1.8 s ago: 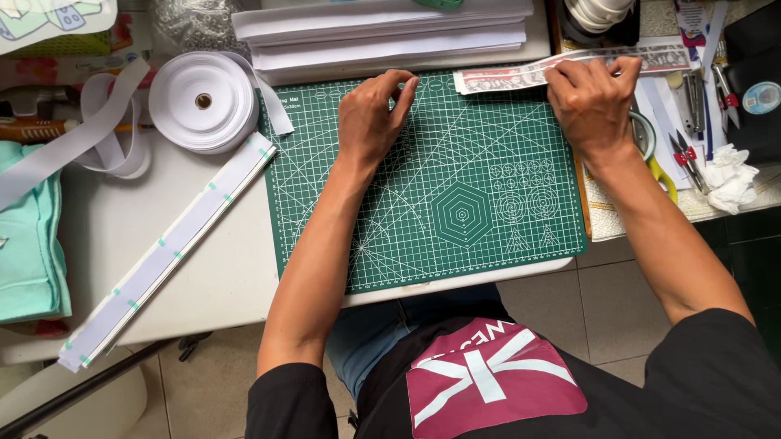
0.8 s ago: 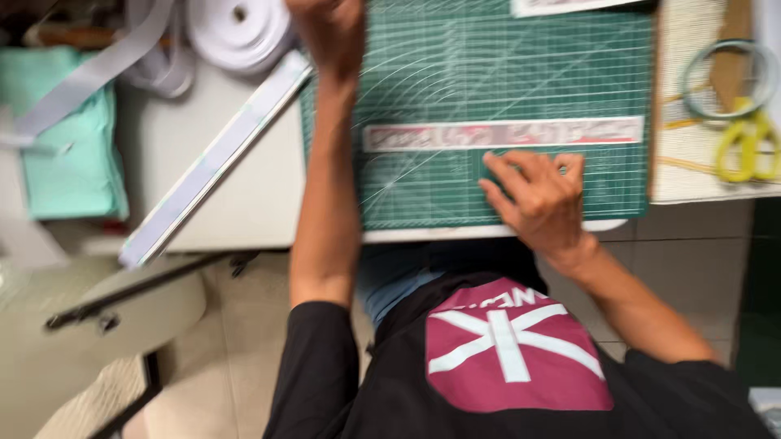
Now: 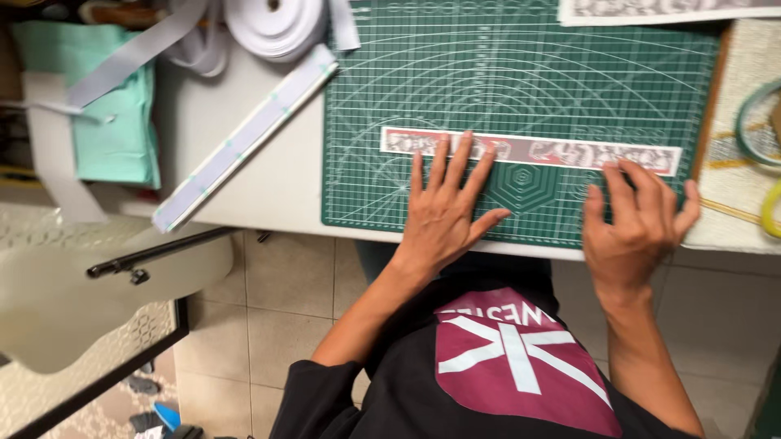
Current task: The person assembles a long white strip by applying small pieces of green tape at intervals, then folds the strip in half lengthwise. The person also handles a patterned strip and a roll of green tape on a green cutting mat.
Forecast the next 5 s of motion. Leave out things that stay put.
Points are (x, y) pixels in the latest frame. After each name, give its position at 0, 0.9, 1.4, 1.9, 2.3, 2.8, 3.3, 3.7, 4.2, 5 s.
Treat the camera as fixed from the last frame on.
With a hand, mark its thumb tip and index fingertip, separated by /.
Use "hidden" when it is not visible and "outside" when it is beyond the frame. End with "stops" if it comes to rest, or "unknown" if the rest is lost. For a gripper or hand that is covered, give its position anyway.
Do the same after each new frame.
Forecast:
red and gray patterned paper strip: (530, 150) (487, 131) stops
left hand: (510, 213)/(491, 150) (471, 208)/(449, 147) (464, 211)/(437, 151) (461, 192)/(427, 149) (467, 194)/(431, 150) (468, 193)/(433, 147) (458, 194)/(424, 147) (437, 195)/(407, 153) (436, 197)/(407, 155) (460, 188)/(427, 143)
right hand: (596, 193)/(605, 181) (569, 188)/(585, 162) (561, 195)/(576, 173) (585, 182)/(597, 164) (591, 182)/(601, 166) (592, 184)/(602, 166) (588, 197)/(597, 176) (565, 196)/(581, 173) (562, 195)/(581, 170) (587, 186)/(601, 168)

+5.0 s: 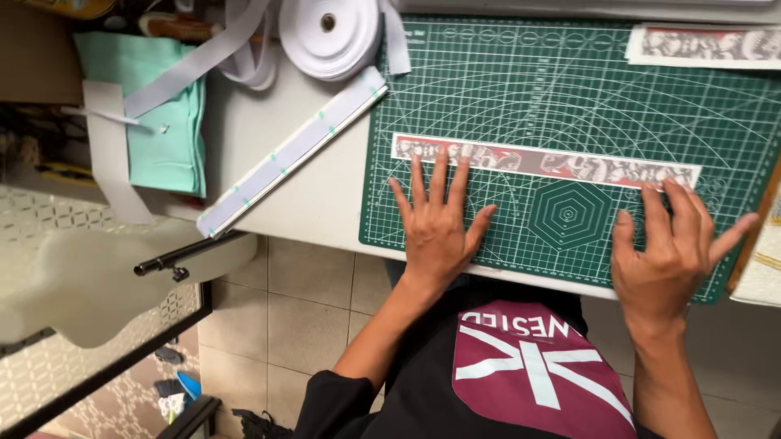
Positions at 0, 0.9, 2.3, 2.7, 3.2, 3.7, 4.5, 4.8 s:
green tape roll: outside outside outside outside outside outside outside (779, 134)
left hand: (494, 206)/(464, 158) (495, 208)/(463, 159) (485, 207)/(454, 160) (491, 208)/(458, 161) (449, 204)/(422, 162) (562, 140)/(587, 106) (602, 112)/(607, 97) (629, 137)/(649, 90)
right hand: (628, 216)/(644, 198) (625, 220)/(643, 198) (613, 213)/(632, 192) (620, 213)/(640, 198) (578, 219)/(608, 192) (558, 204)/(588, 180) (779, 186)/outside (727, 176)/(755, 156)

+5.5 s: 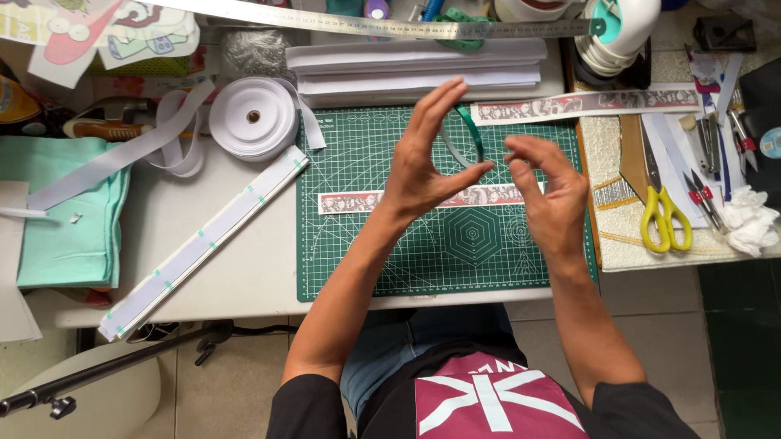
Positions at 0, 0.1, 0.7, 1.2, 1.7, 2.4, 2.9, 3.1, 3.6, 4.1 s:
green tape roll: (461, 137) (460, 136) (463, 141) (468, 152) (472, 157) (486, 166) (482, 170) (485, 169) (474, 188) (473, 193)
left hand: (495, 172)/(463, 89) (491, 169)/(462, 88) (487, 170)/(470, 95) (492, 186)/(485, 118) (493, 186)/(484, 129) (505, 213)/(494, 130) (497, 210)/(495, 144) stops
right hand: (509, 164)/(508, 142) (508, 161)/(511, 136) (482, 159)/(485, 140) (492, 146)/(499, 142) (487, 166)/(494, 142) (494, 153)/(504, 147) (495, 145)/(499, 144) (496, 144)/(497, 143) (492, 147)/(499, 143) (489, 146)/(497, 143)

